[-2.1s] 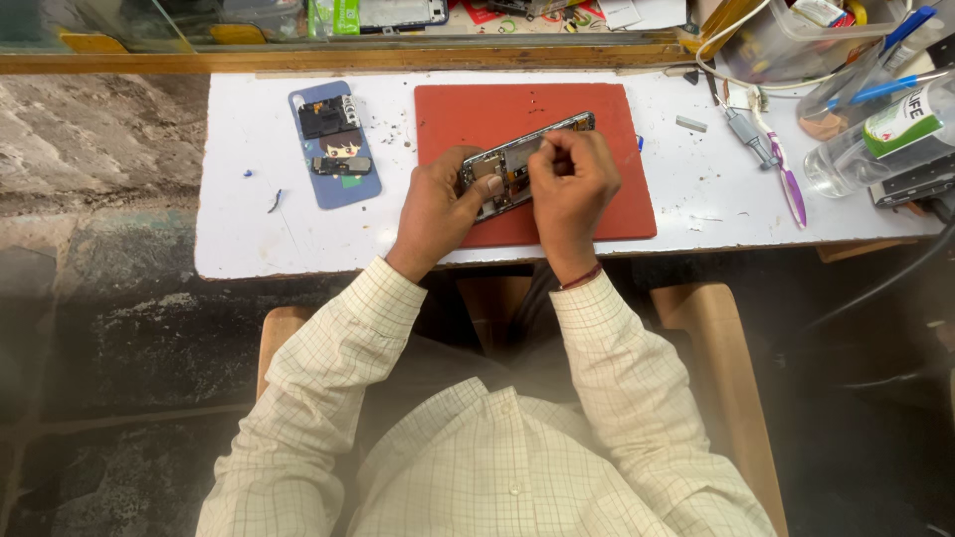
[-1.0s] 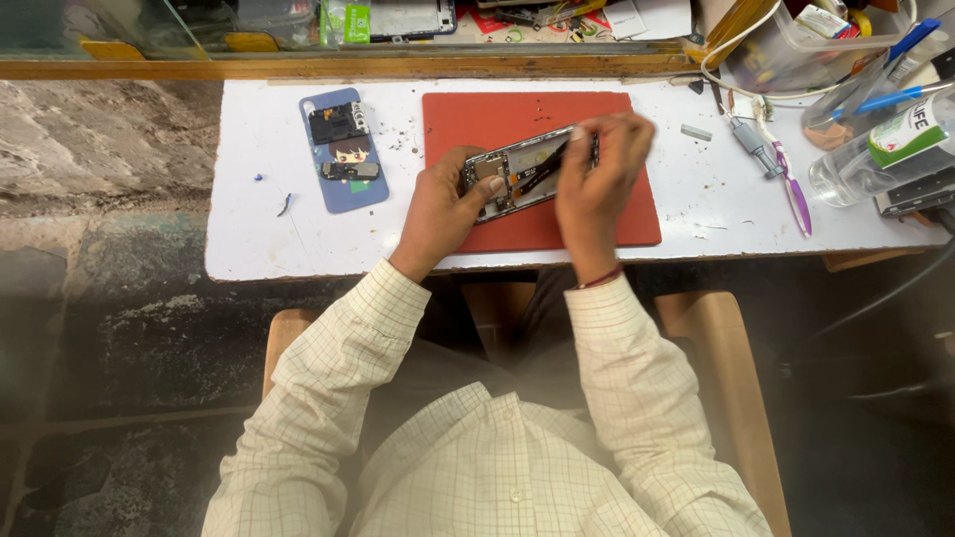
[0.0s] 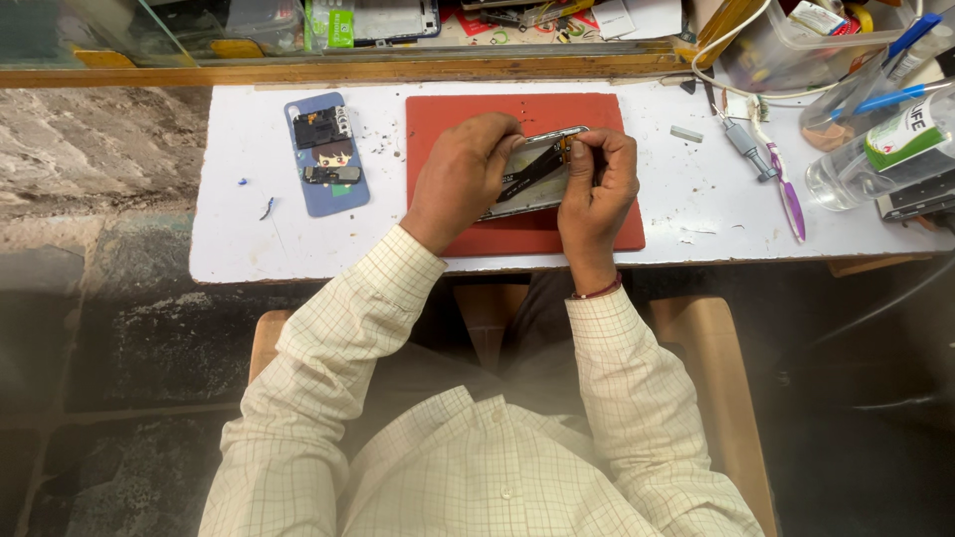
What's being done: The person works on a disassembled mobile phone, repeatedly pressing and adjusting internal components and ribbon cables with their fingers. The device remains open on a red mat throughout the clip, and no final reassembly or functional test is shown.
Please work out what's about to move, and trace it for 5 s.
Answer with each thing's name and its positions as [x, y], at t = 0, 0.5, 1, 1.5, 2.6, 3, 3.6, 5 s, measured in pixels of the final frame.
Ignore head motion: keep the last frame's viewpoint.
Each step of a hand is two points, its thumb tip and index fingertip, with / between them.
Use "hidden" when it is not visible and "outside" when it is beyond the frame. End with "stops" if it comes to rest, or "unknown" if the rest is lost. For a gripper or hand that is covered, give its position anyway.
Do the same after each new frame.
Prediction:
left hand: [520, 137]/[516, 130] [518, 135]/[505, 134] [504, 126]/[501, 132] [530, 140]/[527, 136] [528, 151]/[514, 140] [524, 138]/[511, 135] [515, 139]/[485, 153] [505, 148]/[505, 151]

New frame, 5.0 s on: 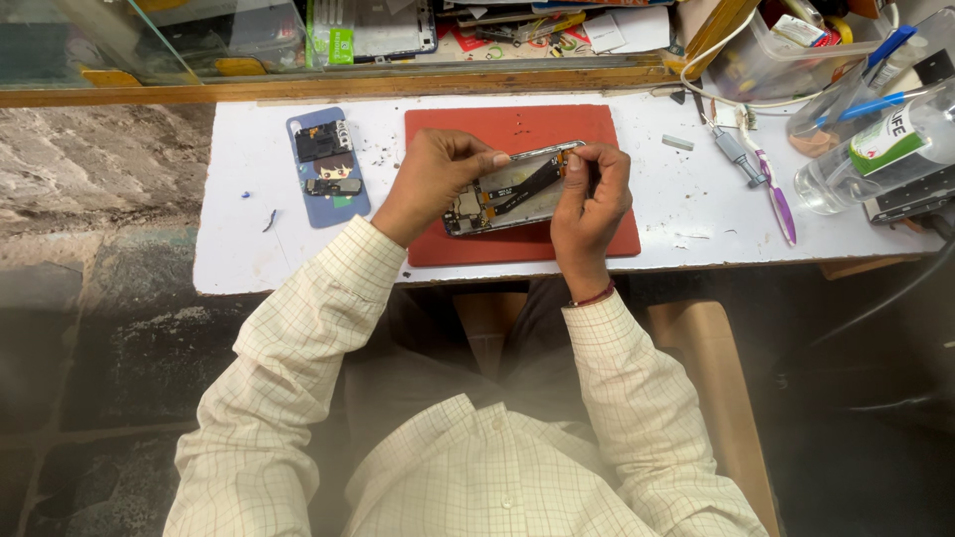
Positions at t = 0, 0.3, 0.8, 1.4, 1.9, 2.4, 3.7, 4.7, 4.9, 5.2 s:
left hand: [500, 157]/[501, 161] [470, 166]/[489, 162] [476, 165]/[491, 165] [487, 164]/[492, 163] [484, 147]/[495, 167] [483, 162]/[497, 163] [492, 159]/[484, 154] [445, 119]/[460, 138] [379, 85]/[377, 96] [481, 155]/[493, 145]

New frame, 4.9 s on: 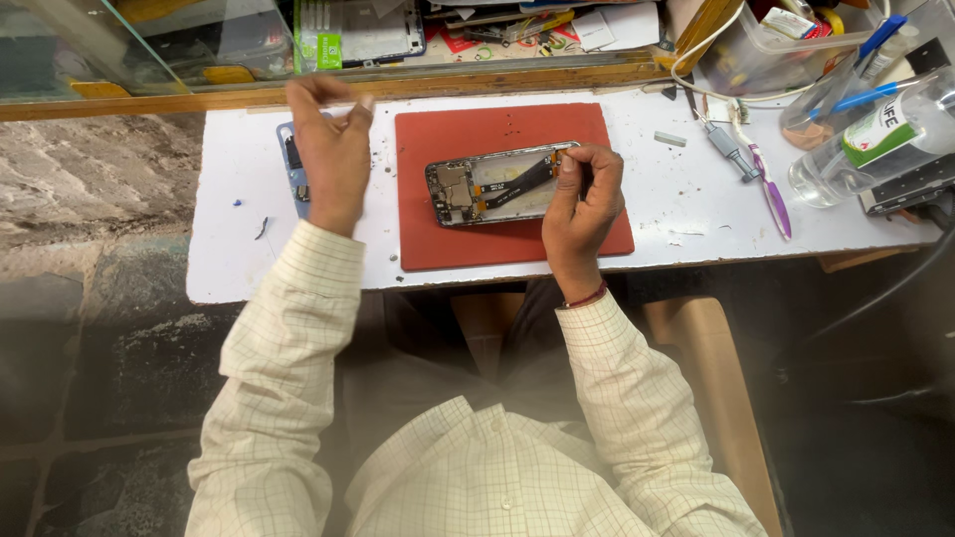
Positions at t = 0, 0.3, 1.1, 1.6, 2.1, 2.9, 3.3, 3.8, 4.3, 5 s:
opened phone chassis with ribbon cables: [506, 185] [510, 182] [511, 185] [520, 174] [516, 168] stops
left hand: [369, 89]/[368, 100] [473, 156]/[485, 146] [471, 160]/[484, 150] [464, 154]/[480, 147] [474, 173]/[483, 151] [483, 179]/[491, 159] stops
right hand: [568, 159]/[572, 155] [570, 155]/[573, 153] [570, 157]/[576, 154] [597, 143]/[601, 143] [527, 163]/[529, 161] [492, 164]/[494, 159] [479, 173]/[481, 165] [485, 169]/[485, 161] [479, 173]/[479, 165] [495, 163]/[491, 157]

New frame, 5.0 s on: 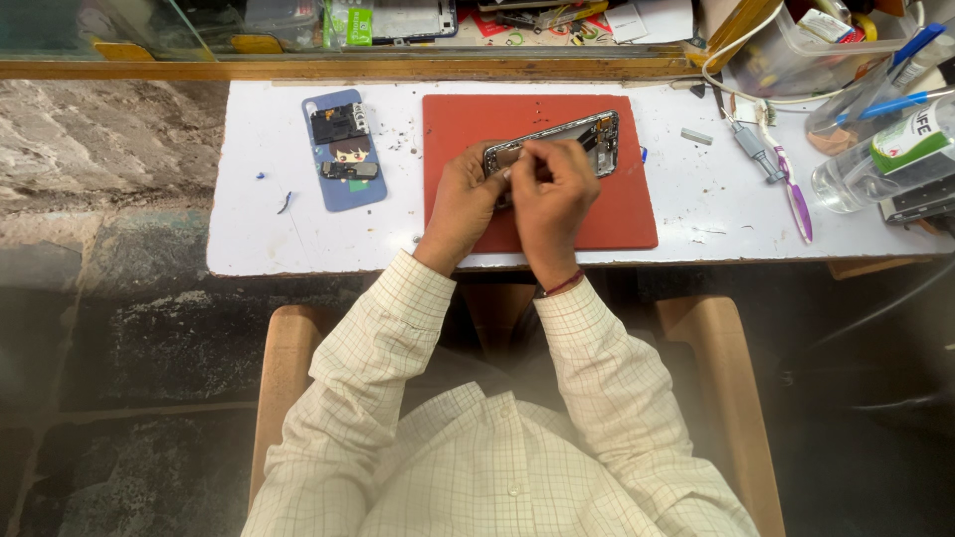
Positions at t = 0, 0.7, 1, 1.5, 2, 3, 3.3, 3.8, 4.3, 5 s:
opened phone chassis with ribbon cables: [551, 155] [553, 155] [552, 155] [554, 155] [555, 154] [556, 172] stops
left hand: [512, 169]/[521, 150] [514, 171]/[523, 153] [513, 172]/[522, 153] [513, 172]/[522, 153] [514, 169]/[524, 155] [501, 139]/[521, 143] [507, 141]/[515, 148] [519, 143]/[517, 150] [527, 143]/[515, 152] [513, 144]/[526, 144]
right hand: [526, 151]/[524, 144] [509, 164]/[510, 155] [527, 151]/[524, 146] [505, 164]/[508, 156] [510, 158]/[511, 153] [639, 128]/[639, 130] stops

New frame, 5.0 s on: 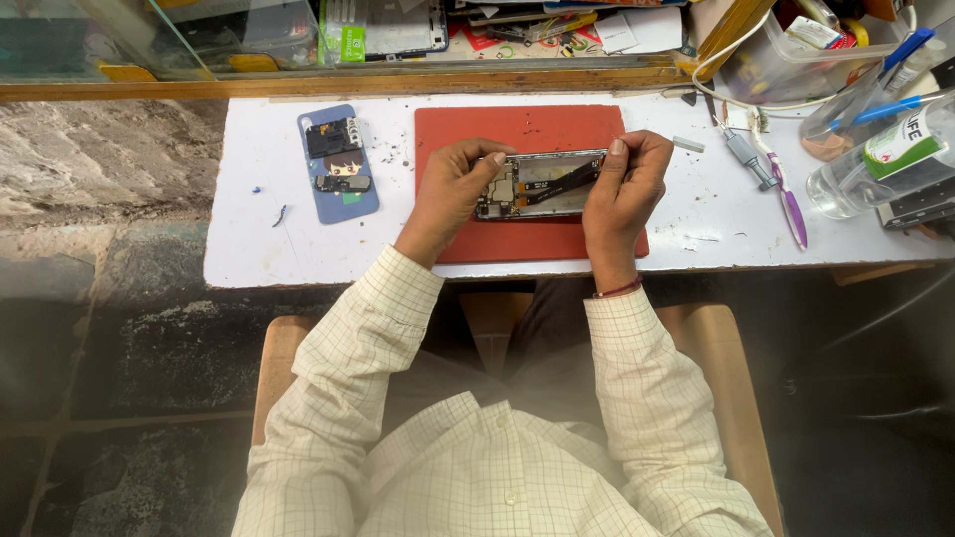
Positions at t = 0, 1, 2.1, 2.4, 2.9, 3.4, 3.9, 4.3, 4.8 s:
left hand: [502, 154]/[516, 154] [519, 150]/[514, 161] [500, 158]/[490, 161] [496, 152]/[488, 158] [508, 149]/[490, 158] [505, 146]/[492, 147] [497, 157]/[488, 156] [502, 164]/[490, 153] [470, 124]/[472, 132]

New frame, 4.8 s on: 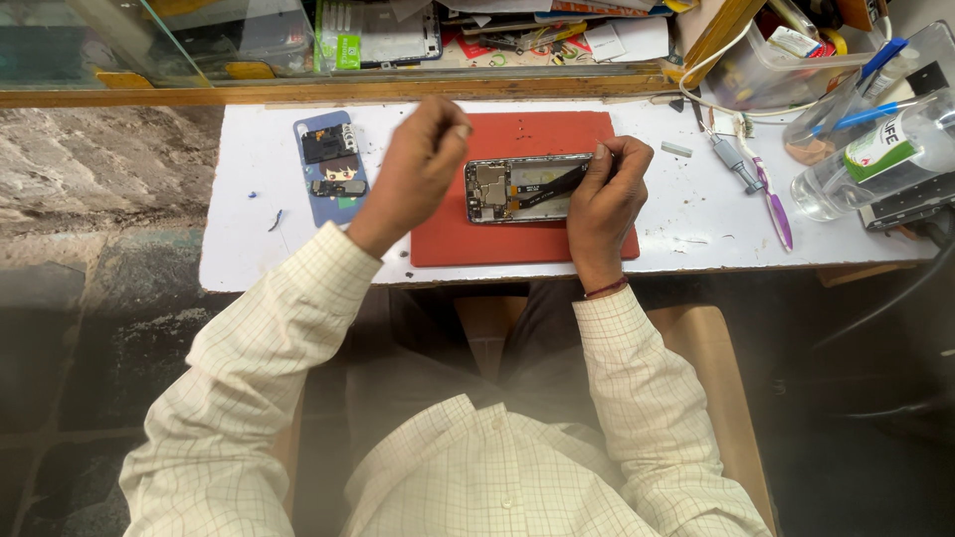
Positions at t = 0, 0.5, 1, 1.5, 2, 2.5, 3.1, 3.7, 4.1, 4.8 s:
left hand: [464, 130]/[465, 138] [186, 201]/[197, 224] [393, 254]/[355, 258] [516, 174]/[515, 166] [513, 169]/[511, 171] [514, 173]/[511, 155] [499, 156]/[489, 151] [497, 184]/[500, 169] [500, 186]/[504, 170] [503, 201]/[506, 175]
right hand: [604, 144]/[609, 150] [605, 145]/[607, 147] [604, 149]/[608, 149] [605, 146]/[608, 147] [607, 146]/[610, 147] [605, 147]/[609, 146] [604, 147]/[608, 147] [601, 146]/[605, 150] [544, 178]/[548, 178] [537, 177]/[537, 173]

